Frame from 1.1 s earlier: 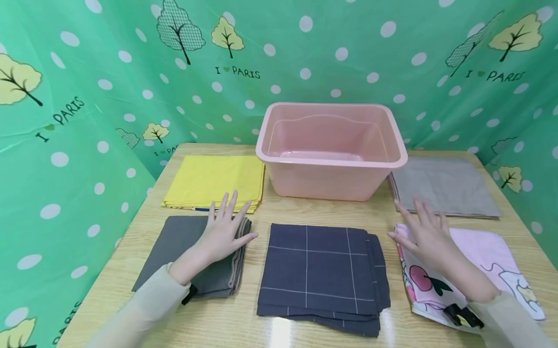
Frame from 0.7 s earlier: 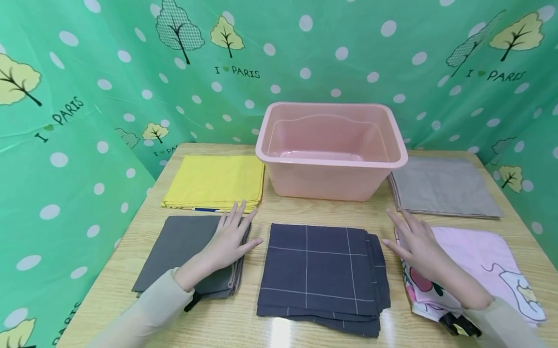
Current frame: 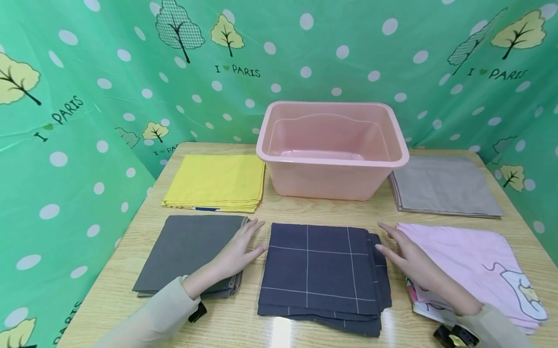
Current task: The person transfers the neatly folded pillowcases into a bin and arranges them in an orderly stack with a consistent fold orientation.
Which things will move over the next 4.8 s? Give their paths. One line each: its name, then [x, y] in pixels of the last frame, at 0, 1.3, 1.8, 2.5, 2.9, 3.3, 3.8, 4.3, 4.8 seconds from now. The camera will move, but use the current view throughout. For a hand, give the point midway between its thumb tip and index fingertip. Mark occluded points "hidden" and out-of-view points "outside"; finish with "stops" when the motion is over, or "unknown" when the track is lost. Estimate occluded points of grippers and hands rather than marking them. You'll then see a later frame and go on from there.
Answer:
navy checked pillowcase: [323, 276] [324, 275] [324, 276] [324, 277] [324, 274] [326, 267] [330, 255] [333, 246] [336, 234]
left hand: [261, 235] [269, 245] [271, 247] [275, 249] [274, 246] [273, 238] [272, 226] [270, 213] [268, 201]
right hand: [377, 235] [371, 243] [367, 246] [360, 250] [360, 247] [364, 237] [372, 226] [381, 215] [387, 201]

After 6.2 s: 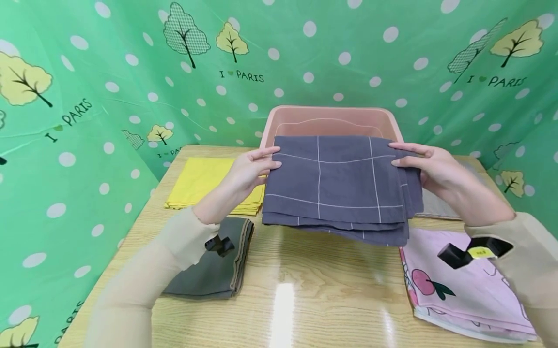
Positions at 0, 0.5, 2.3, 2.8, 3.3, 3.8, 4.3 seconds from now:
navy checked pillowcase: [342, 187] [345, 169] [344, 132] [342, 132] [340, 135] [339, 137] [338, 145]
left hand: [277, 155] [282, 139] [287, 109] [287, 109] [287, 115] [287, 119] [286, 123]
right hand: [391, 153] [389, 137] unknown

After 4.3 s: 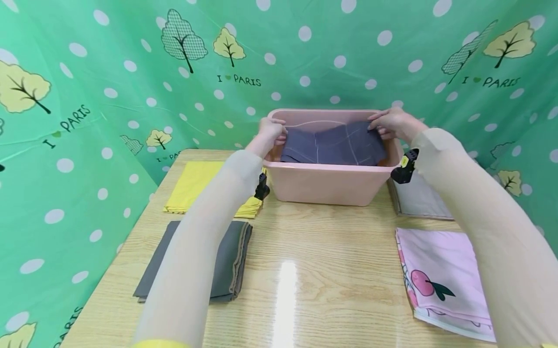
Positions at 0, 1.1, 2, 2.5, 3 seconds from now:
navy checked pillowcase: [333, 147] [337, 159] stops
left hand: [283, 126] [314, 128] [341, 163] [354, 191] [363, 211]

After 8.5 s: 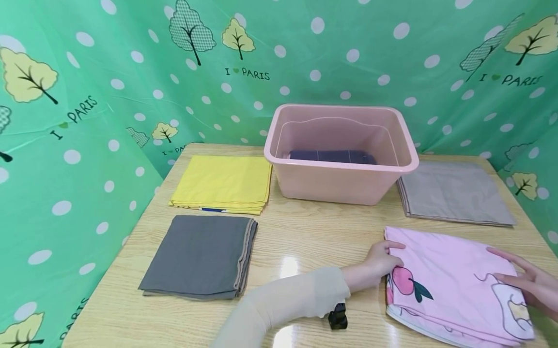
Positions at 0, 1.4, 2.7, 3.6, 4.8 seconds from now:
pink cartoon-print pillowcase: [453, 284] [418, 269] [376, 255] [355, 249] [353, 231]
left hand: [405, 260] [371, 245] [332, 232] [309, 227] [300, 209]
right hand: [494, 259] [455, 246] [411, 232] [391, 224] [392, 203]

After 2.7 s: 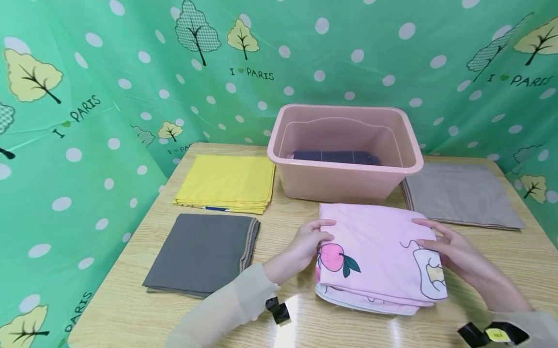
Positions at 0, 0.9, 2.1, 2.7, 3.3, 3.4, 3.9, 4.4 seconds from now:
pink cartoon-print pillowcase: [379, 256] [358, 250] [355, 232] [355, 211] [355, 186] [355, 183] [357, 167] [355, 153]
left hand: [334, 232] [311, 227] [303, 209] [302, 188] [303, 163] [303, 160] [305, 145] [305, 132]
right hand: [415, 234] [395, 225] [395, 204] [398, 183] [397, 156] [396, 153] [398, 138] [397, 125]

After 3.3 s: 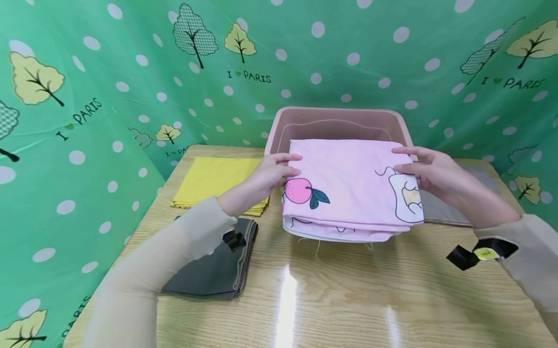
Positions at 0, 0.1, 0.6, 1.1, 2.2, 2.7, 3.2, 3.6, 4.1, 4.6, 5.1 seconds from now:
pink cartoon-print pillowcase: [351, 188] [351, 185] [353, 168] [351, 155] [346, 136] [344, 135] [344, 137] [343, 137] [342, 138] [334, 157] [334, 157]
left hand: [300, 164] [300, 161] [302, 147] [301, 134] [296, 115] [295, 116] [296, 119] [296, 120] [296, 122] [301, 117] [310, 117]
right hand: [392, 158] [392, 155] [393, 140] [392, 127] [385, 110] [384, 113] [381, 118] [381, 119] [379, 120] [382, 117] [386, 118]

